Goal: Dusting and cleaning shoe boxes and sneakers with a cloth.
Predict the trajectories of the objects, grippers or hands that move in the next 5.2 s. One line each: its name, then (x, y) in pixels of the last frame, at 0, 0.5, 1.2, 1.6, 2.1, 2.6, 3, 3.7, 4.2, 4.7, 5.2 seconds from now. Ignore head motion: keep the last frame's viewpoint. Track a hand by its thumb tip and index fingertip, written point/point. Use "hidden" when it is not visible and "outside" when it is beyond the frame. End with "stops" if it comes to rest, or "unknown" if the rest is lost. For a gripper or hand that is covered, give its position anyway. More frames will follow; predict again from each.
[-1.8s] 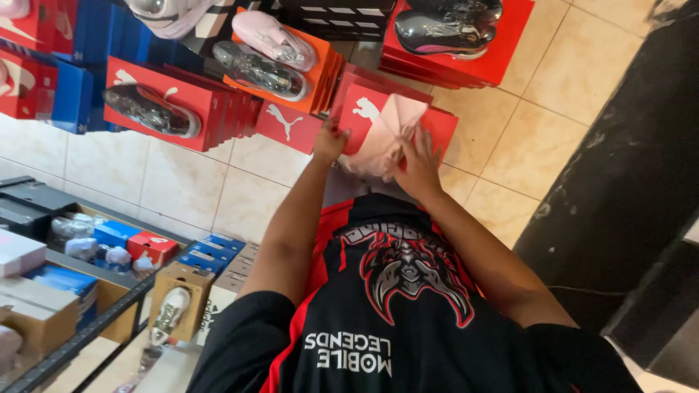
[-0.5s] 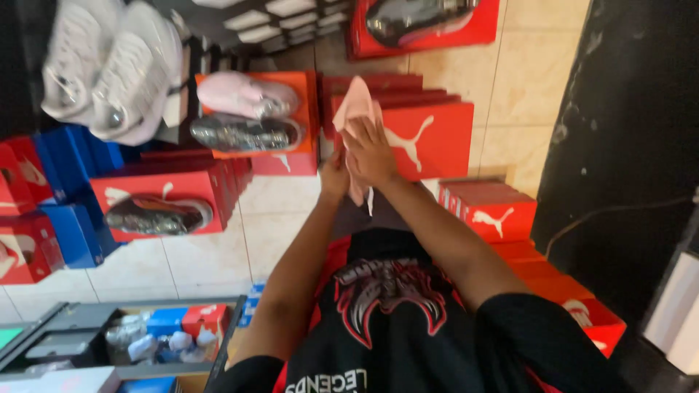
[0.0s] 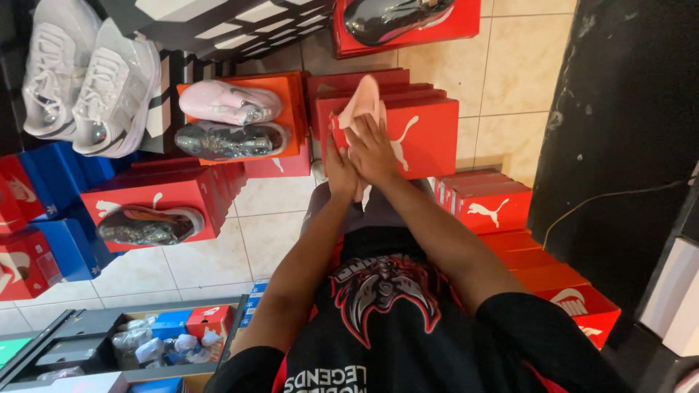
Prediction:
pink cleaning cloth: (364, 115) (372, 121) (446, 153) (450, 182) (372, 107) (359, 125) (401, 137) (376, 121) (435, 131) (448, 133) (377, 113)
red Puma shoe box: (398, 139) (403, 149) (402, 146) (404, 137) (410, 135) (410, 138) (410, 140) (413, 146) (407, 143) (401, 141) (420, 124)
left hand: (342, 148)/(330, 135) (342, 147)/(333, 130) (359, 140)/(338, 135) (358, 132)/(339, 127) (351, 134)/(348, 127) (321, 145)/(312, 130) (370, 134)/(347, 131) (356, 132)/(348, 136) (355, 130)/(348, 135) (356, 132)/(348, 136) (399, 151)/(398, 123)
right hand: (353, 147)/(348, 126) (360, 150)/(356, 126) (447, 130)/(459, 114) (451, 156)/(466, 141) (365, 146)/(355, 118) (358, 164)/(344, 142) (387, 139)/(386, 95) (364, 117)/(354, 95) (413, 127)/(403, 101) (435, 131)/(430, 103) (403, 132)/(398, 120)

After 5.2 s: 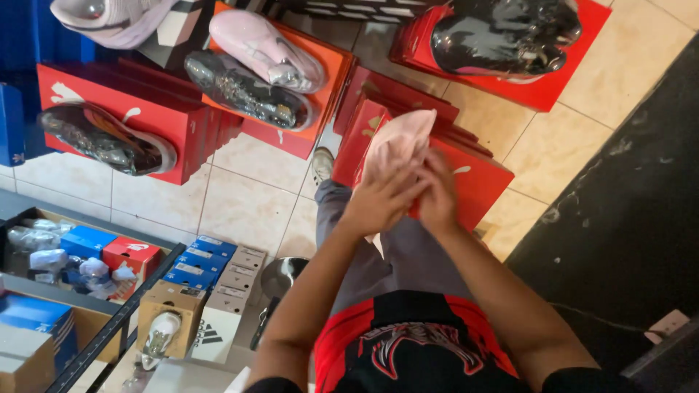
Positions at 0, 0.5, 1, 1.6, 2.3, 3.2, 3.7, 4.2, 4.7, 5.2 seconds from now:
pink cleaning cloth: (398, 147) (373, 126) (376, 124) (370, 137) (334, 176) (313, 178) (324, 195) (324, 191) (440, 157) (533, 106)
red Puma shoe box: (437, 175) (432, 166) (433, 167) (429, 175) (392, 162) (353, 137) (339, 131) (341, 130) (425, 155) (502, 139)
left hand: (407, 196)/(418, 170) (384, 125)/(381, 100) (390, 129)/(388, 106) (381, 130)/(381, 118) (340, 178)/(328, 162) (329, 179)/(310, 165) (339, 189)/(320, 173) (336, 192)/(320, 176) (464, 198)/(448, 152) (568, 133)/(557, 93)
right hand: (417, 175)/(416, 161) (435, 164)/(459, 134) (434, 166)/(458, 137) (430, 169)/(453, 138) (403, 161)/(421, 125) (356, 140)/(363, 105) (345, 134)/(347, 103) (346, 135)/(352, 99) (533, 157)/(505, 117) (611, 190)/(616, 130)

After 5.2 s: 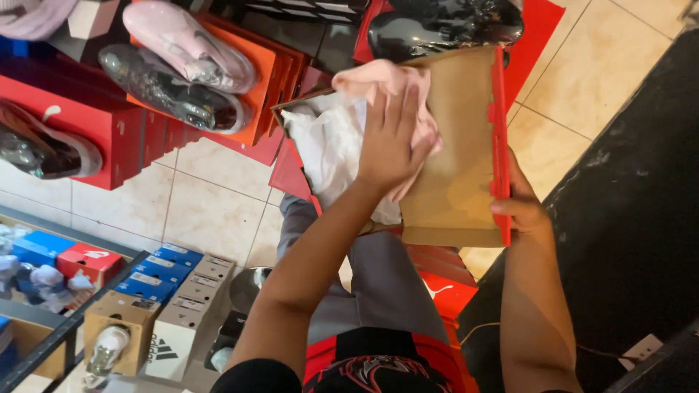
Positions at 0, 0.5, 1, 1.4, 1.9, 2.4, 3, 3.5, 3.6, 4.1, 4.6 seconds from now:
pink cleaning cloth: (399, 115) (480, 105) (500, 97) (483, 93) (486, 91) (442, 93) (484, 105) (479, 92) (503, 104) (284, 296) (329, 207)
red Puma shoe box: (393, 151) (410, 156) (412, 157) (412, 160) (412, 158) (410, 156) (414, 157) (444, 163) (460, 166) (426, 191) (423, 209)
left hand: (436, 145)/(421, 102) (515, 148)/(515, 105) (522, 150)/(532, 110) (513, 138)/(517, 93) (512, 151)/(516, 110) (477, 151)/(472, 108) (522, 132)/(518, 88) (494, 134)/(499, 105) (499, 161)/(507, 143) (324, 280)/(302, 285) (368, 170)/(369, 144)
right hand: (496, 210)/(505, 146) (518, 215)/(514, 141) (520, 215)/(518, 150) (523, 220)/(516, 152) (521, 214)/(513, 146) (518, 213)/(509, 153) (532, 207)/(515, 146) (562, 220)/(544, 146) (576, 235)/(556, 146) (397, 255)/(401, 223) (444, 259)/(481, 260)

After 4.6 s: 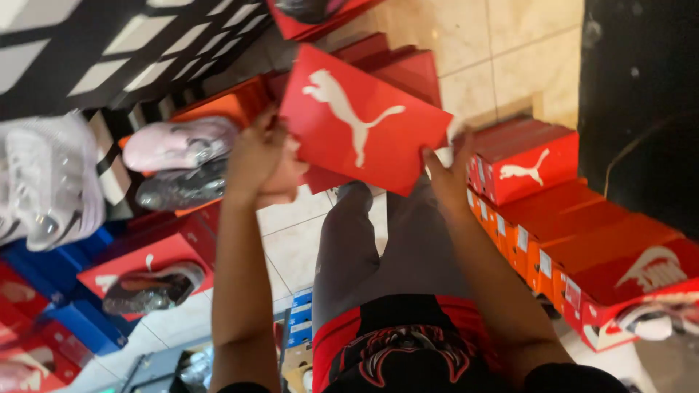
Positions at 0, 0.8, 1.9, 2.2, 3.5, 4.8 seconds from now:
pink cleaning cloth: (284, 175) (522, 199) (560, 181) (529, 180) (276, 193) (397, 265)
red Puma shoe box: (363, 120) (500, 134) (556, 154) (547, 167) stops
red Puma shoe box: hidden hidden hidden hidden (243, 199) (302, 297)
left hand: (285, 122)/(277, 103) (513, 169)/(500, 147) (566, 154)/(555, 156) (532, 152)/(528, 154) (232, 207)/(229, 208) (255, 334)/(227, 320)
right hand: (422, 148)/(461, 124) (662, 106)/(667, 73) (664, 118)/(653, 103) (647, 114)/(669, 81) (277, 200)/(277, 196) (389, 257)/(389, 257)

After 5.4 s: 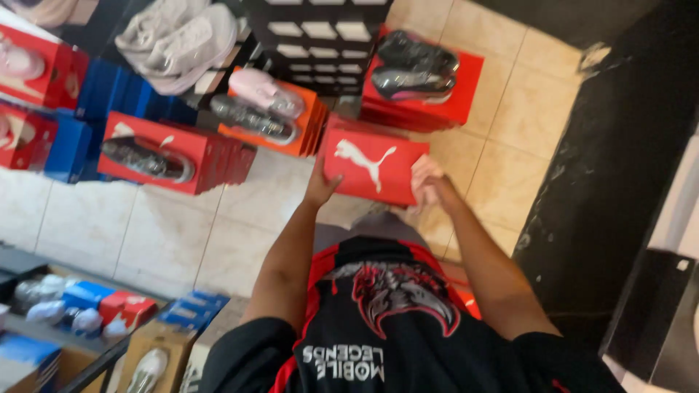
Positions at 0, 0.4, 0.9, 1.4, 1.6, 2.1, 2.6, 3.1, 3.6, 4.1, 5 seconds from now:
pink cleaning cloth: (424, 178) (445, 126) (396, 101) (410, 97) (415, 99) (413, 119) (437, 104) (409, 97) (387, 97) (375, 95) (428, 94)
red Puma shoe box: (374, 167) (386, 151) (397, 135) (401, 138) (400, 134) (398, 140) (397, 141) (395, 137) (402, 130) (406, 129) (423, 104)
left hand: (346, 170)/(324, 149) (352, 150)/(342, 138) (356, 145)/(349, 135) (358, 143)/(346, 125) (357, 140)/(343, 123) (354, 143)/(342, 133) (352, 141)/(341, 134) (352, 140)/(338, 130) (357, 133)/(335, 122) (362, 131)/(336, 123) (379, 96)/(382, 78)
right hand: (418, 179)/(420, 173) (412, 168)/(423, 135) (384, 126)/(388, 101) (396, 113)/(402, 94) (397, 109)/(406, 87) (410, 107)/(414, 110) (412, 101)/(419, 94) (398, 108)/(399, 94) (385, 107)/(384, 90) (363, 126)/(358, 101) (402, 99)/(424, 80)

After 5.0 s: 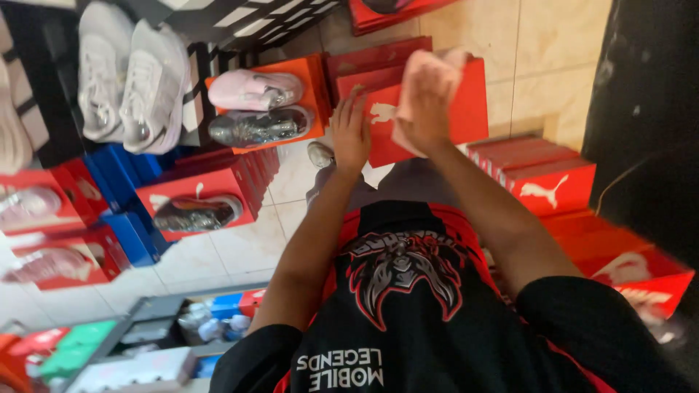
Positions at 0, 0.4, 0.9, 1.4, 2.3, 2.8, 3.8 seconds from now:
pink cleaning cloth: (428, 93) (481, 106) (466, 135) (364, 164) (442, 135) (421, 146) (464, 126)
red Puma shoe box: (424, 111) (410, 101) (412, 111) (421, 114) (412, 113) (416, 110) (403, 101)
left hand: (365, 119)/(361, 96) (405, 81)/(394, 78) (406, 89)/(399, 64) (406, 84)/(388, 79) (403, 85)/(385, 82) (403, 88)/(385, 83) (404, 85)/(397, 73)
right hand: (395, 112)/(416, 74) (448, 103)/(482, 88) (469, 98)/(473, 100) (404, 148)/(418, 141) (472, 118)/(478, 117) (453, 130)/(456, 138) (489, 80)/(487, 87)

